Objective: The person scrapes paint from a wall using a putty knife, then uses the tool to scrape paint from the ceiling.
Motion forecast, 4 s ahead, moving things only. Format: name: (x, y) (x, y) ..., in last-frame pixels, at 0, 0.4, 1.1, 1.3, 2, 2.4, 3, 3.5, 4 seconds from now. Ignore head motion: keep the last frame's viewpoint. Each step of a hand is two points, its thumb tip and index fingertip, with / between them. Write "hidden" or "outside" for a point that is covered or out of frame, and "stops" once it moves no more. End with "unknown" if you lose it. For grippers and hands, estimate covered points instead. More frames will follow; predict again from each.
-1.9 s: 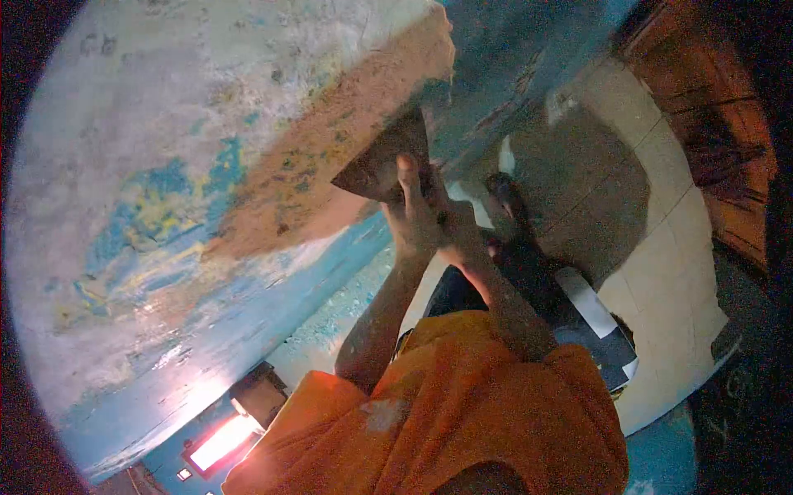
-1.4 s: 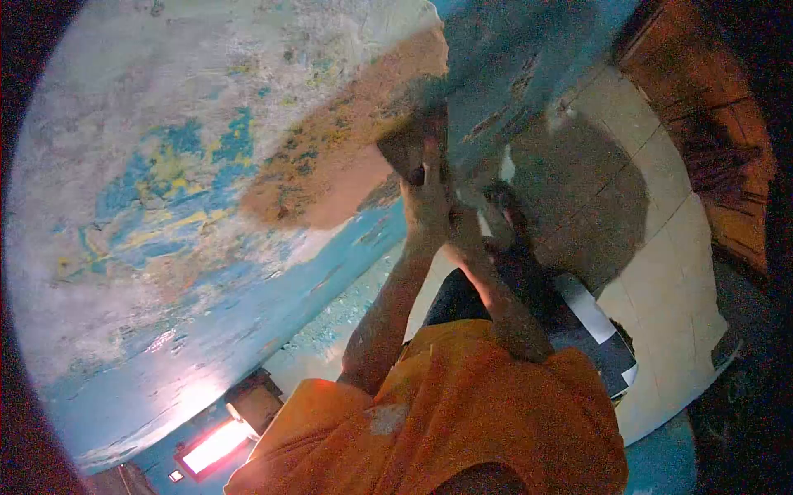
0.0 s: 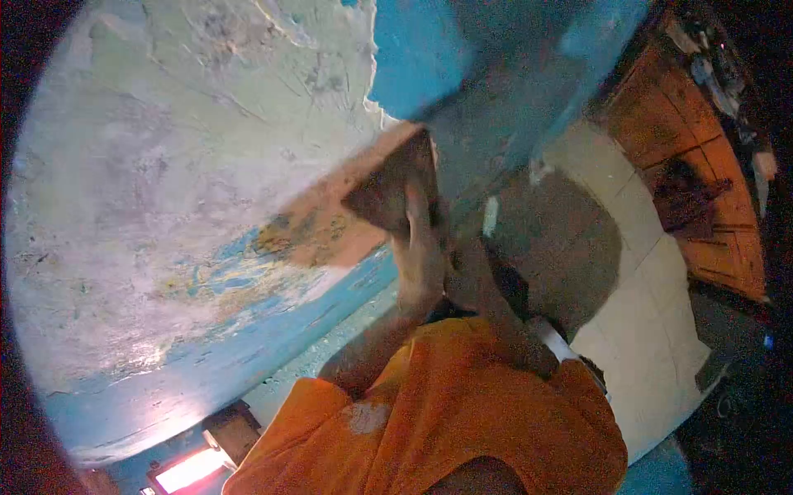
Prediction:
wide metal putty knife with dark handle: (404, 203) (393, 212) (389, 190) (403, 215) (393, 176) (403, 175) (402, 193) (376, 96) (355, 43)
left hand: (406, 198)/(428, 201) (390, 201)/(426, 210) (385, 176)/(423, 188) (388, 187)/(429, 207) (377, 175)/(422, 190) (382, 172)/(419, 162) (388, 182)/(424, 188) (302, 108)/(409, 104) (225, 24)/(402, 18)
right hand: (427, 253)/(428, 248) (435, 243)/(436, 240) (451, 265)/(453, 262) (456, 258)/(451, 259) (442, 230)/(440, 222) (446, 234)/(444, 224) (443, 242)/(440, 226) (450, 186)/(452, 164) (475, 162)/(475, 126)

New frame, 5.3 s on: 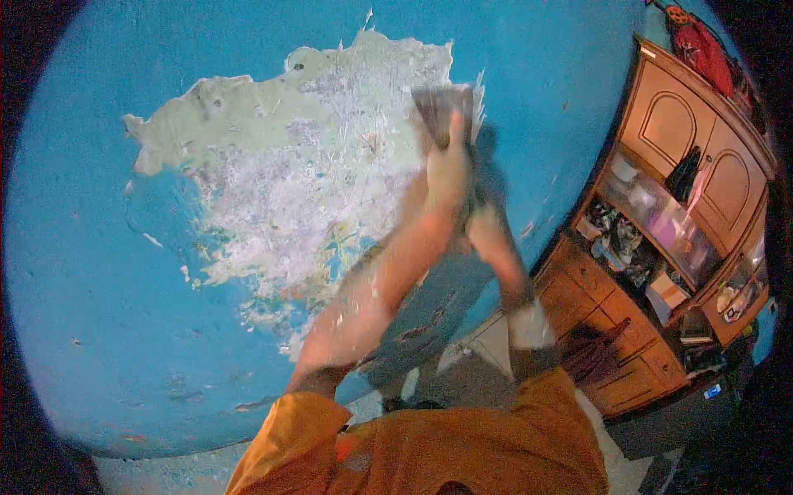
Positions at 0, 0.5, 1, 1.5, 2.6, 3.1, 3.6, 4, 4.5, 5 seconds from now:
wide metal putty knife with dark handle: (447, 134) (341, 200) (296, 67) outside hidden hidden hidden hidden hidden hidden
left hand: (452, 115)/(467, 138) (352, 165)/(373, 202) (305, 23)/(353, 56) outside unknown
right hand: (470, 220)/(476, 201) (420, 329)/(419, 313) (341, 196)/(353, 123) outside unknown

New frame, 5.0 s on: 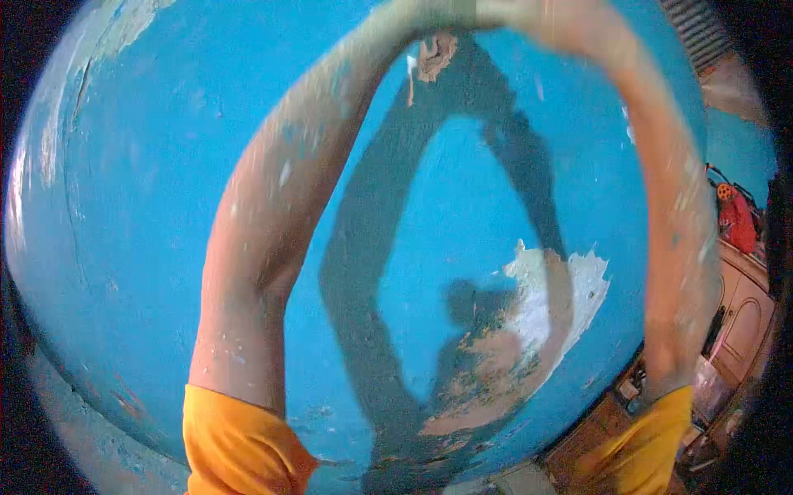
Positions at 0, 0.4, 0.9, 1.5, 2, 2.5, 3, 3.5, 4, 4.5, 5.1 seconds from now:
wide metal putty knife with dark handle: (462, 5) (457, 10) (450, 18) (457, 20) (463, 22) (477, 54) (497, 60) (487, 60) (455, 59) (477, 59) (491, 92)
left hand: (498, 14)/outside (491, 40)/(489, 22) (465, 33)/(455, 19) outside (495, 56)/(506, 37) (508, 101)/(510, 83) (526, 98)/(535, 79) (502, 92)/(505, 74) (482, 99)/(491, 82) (491, 109)/(504, 99) (506, 143)/(521, 128)
right hand: (491, 8)/(509, 6) (456, 33)/(468, 19) (451, 33)/(468, 36) outside (487, 61)/(495, 57) (500, 96)/(511, 96) (528, 100)/(530, 101) (511, 92)/(517, 92) (471, 105)/(485, 103) (487, 117)/(497, 117) (524, 156)/(530, 155)

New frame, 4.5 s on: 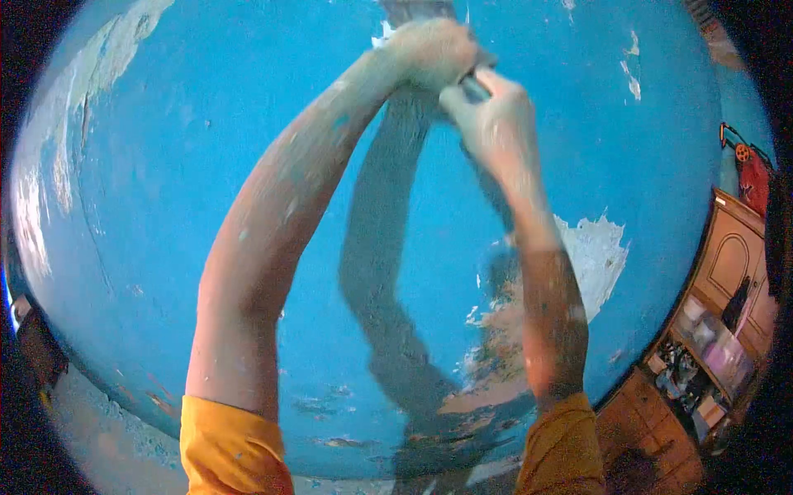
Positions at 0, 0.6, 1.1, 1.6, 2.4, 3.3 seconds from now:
wide metal putty knife with dark handle: (436, 35) (450, 66) (436, 49) (477, 46) (513, 84) (474, 57)
left hand: (464, 81)/(477, 69) (480, 113)/(496, 96) (464, 94)/(480, 73) (488, 62)/(503, 49) (504, 110)/(520, 96) (498, 83)/(504, 63)
right hand: (447, 91)/(464, 89) (485, 126)/(498, 124) (462, 100)/(475, 94) (476, 74)/(489, 70) (507, 109)/(515, 94) (494, 92)/(503, 94)

